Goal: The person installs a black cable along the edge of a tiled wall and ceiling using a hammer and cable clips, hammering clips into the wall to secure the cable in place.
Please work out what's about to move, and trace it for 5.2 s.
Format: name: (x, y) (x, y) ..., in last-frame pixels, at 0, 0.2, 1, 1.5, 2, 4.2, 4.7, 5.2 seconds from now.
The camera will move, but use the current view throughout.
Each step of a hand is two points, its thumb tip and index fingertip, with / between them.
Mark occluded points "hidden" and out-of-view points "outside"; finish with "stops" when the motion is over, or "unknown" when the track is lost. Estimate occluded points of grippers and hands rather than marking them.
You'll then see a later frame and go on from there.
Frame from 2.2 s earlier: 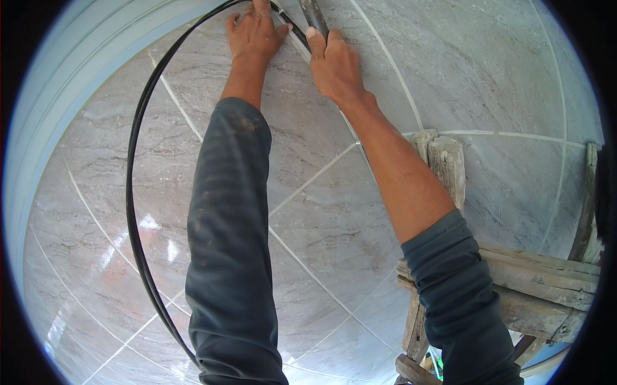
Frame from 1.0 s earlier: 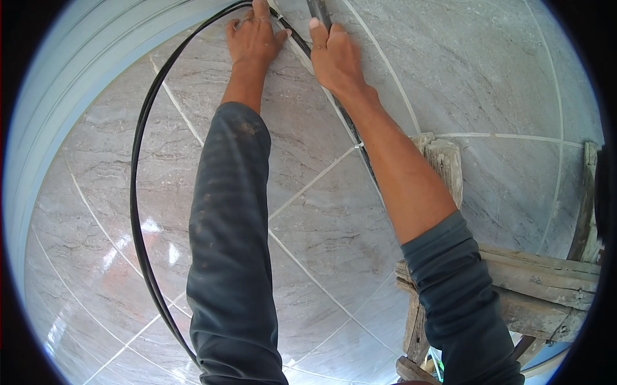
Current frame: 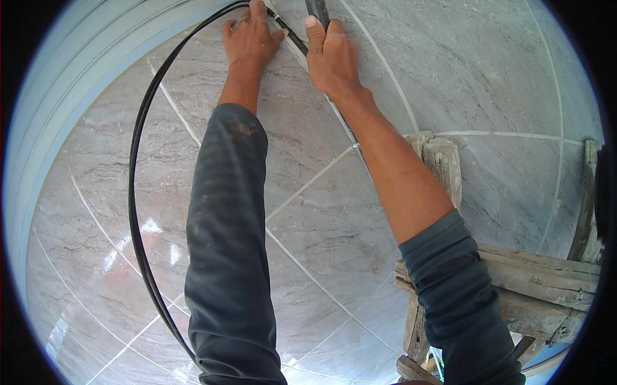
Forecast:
claw hammer: (317, 10) (317, 12) (315, 9) (210, 71) (248, 162) outside (527, 378) (517, 382)
long black cable: (133, 159) (138, 155) (166, 202) (205, 254) (71, 212) hidden hidden hidden
left hand: (285, 28)/(264, 8) (288, 28)/(267, 7) (237, 327)/(217, 298) (259, 378)/(218, 364) (80, 311)/(69, 292) unknown
right hand: (310, 20)/(324, 36) (310, 24)/(323, 41) (306, 24)/(316, 42) (204, 98)/(223, 123) (252, 206)/(269, 216) (483, 384)/(494, 380) unknown

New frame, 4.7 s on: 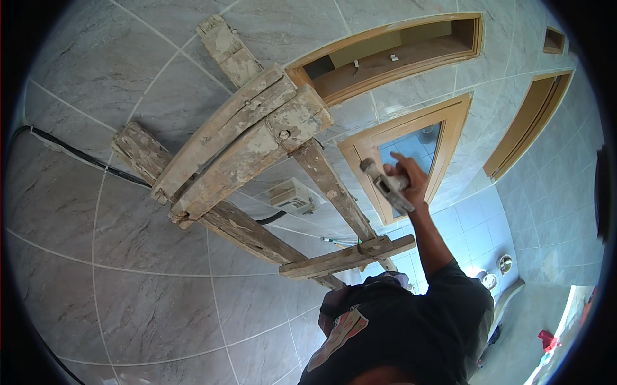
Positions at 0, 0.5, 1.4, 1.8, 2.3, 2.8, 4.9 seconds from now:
claw hammer: (390, 186) (389, 195) (377, 229) (358, 239) (352, 243) (361, 238) (366, 213)
white cable clip with nail: (393, 58) (393, 58) (393, 58) (393, 58) (409, 74) (423, 92) (147, 331)
right hand: (384, 168)/(391, 155) (387, 183)/(388, 169) (384, 225)/(379, 217) (370, 233)/(368, 222) (367, 240)/(367, 228) (371, 232)/(371, 226) (372, 214)/(384, 209)

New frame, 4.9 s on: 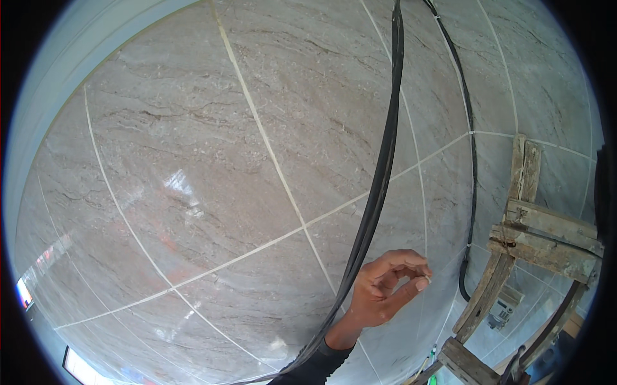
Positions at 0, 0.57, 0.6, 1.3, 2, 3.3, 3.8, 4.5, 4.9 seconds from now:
claw hammer: (514, 366) (501, 288) (504, 284) (511, 222) (389, 34) outside (204, 5) outside outside
long black cable: (388, 154) (388, 154) (388, 154) (388, 154) (215, 24) (126, 116) (124, 113) (125, 103) (125, 103)
white cable clip with nail: (427, 278) (446, 267) (445, 264) (448, 207) (358, 65) hidden hidden hidden hidden
left hand: (424, 283)/(426, 269) (440, 275)/(433, 260) (438, 273)/(430, 259) (433, 296)/(432, 272) (161, 84)/(177, 45) (175, 49)/(180, 25) (181, 28)/(171, 21) (187, 20)/(186, 12) (198, 13)/(193, 8)
right hand: (515, 370)/(521, 374) (459, 294)/(459, 278) (456, 286)/(456, 270) (451, 214)/(453, 208) (369, 62)/(371, 64) outside outside outside outside

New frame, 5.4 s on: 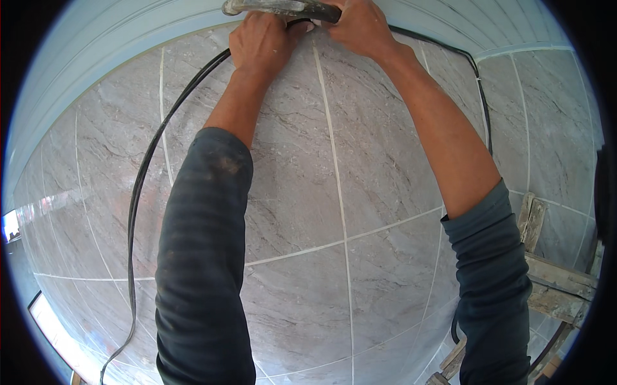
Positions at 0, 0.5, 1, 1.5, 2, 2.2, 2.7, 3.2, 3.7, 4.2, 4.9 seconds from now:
claw hammer: (307, 10) (303, 13) (392, 17) (355, 34) (354, 38) (360, 31) (355, 37) (355, 37) (357, 37) (360, 35) (355, 35)
long black cable: (197, 80) (196, 82) (198, 79) (198, 79) (199, 81) (197, 79) (199, 80) (204, 73) (205, 69) stops
left hand: (305, 27)/(290, 17) (306, 25)/(282, 16) (309, 23)/(300, 14) (309, 23)/(301, 13) (308, 23)/(299, 6) (311, 23)/(302, 6) (310, 23)/(305, 6) (295, 20)/(306, 7) stops
right hand: (322, 20)/(320, 13) (327, 20)/(316, 8) (360, 34)/(377, 56) (361, 49)/(364, 69) (359, 50)/(363, 76) (362, 47)/(365, 73) (359, 52)/(366, 75) (358, 51)/(368, 74) (361, 50)/(370, 79) (362, 50)/(369, 79) (356, 55)/(364, 79)

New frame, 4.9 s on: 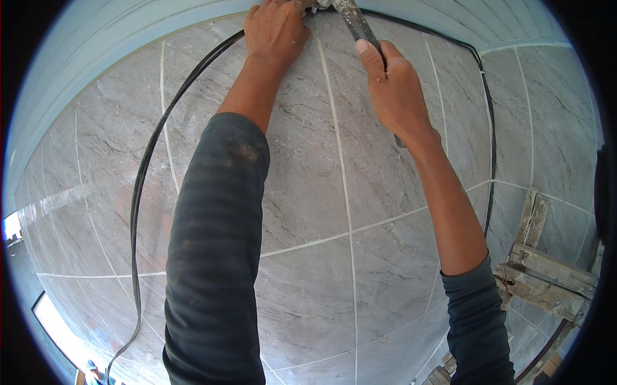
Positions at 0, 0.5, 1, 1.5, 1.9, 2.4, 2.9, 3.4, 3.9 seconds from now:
right hand: (361, 47)/(369, 72) (360, 47)/(368, 72) (360, 51)/(366, 74) (361, 41)/(370, 66) (364, 39)/(372, 64) (362, 41)/(374, 67) (360, 42)/(370, 63) stops

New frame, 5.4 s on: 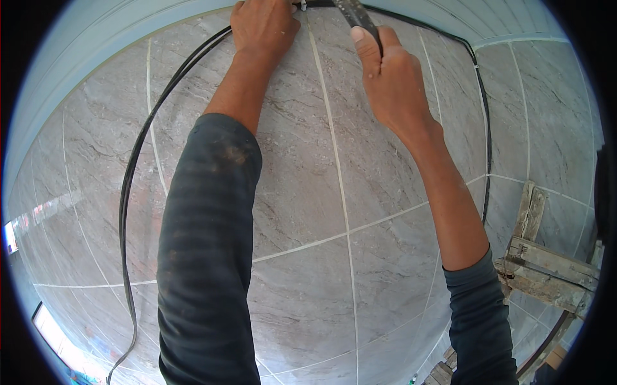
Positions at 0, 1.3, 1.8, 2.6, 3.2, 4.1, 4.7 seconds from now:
claw hammer: (357, 17) (354, 17) (361, 13) (327, 10) (323, 14) (319, 12) (317, 10)
left hand: (287, 4)/outside (286, 6)/outside (285, 6)/outside (299, 17)/(295, 4) (299, 17)/(298, 5) (303, 16)/(300, 5) (304, 16)/(298, 2)
right hand: (355, 36)/(370, 57) (353, 35)/(369, 56) (360, 30)/(372, 51) outside outside outside outside

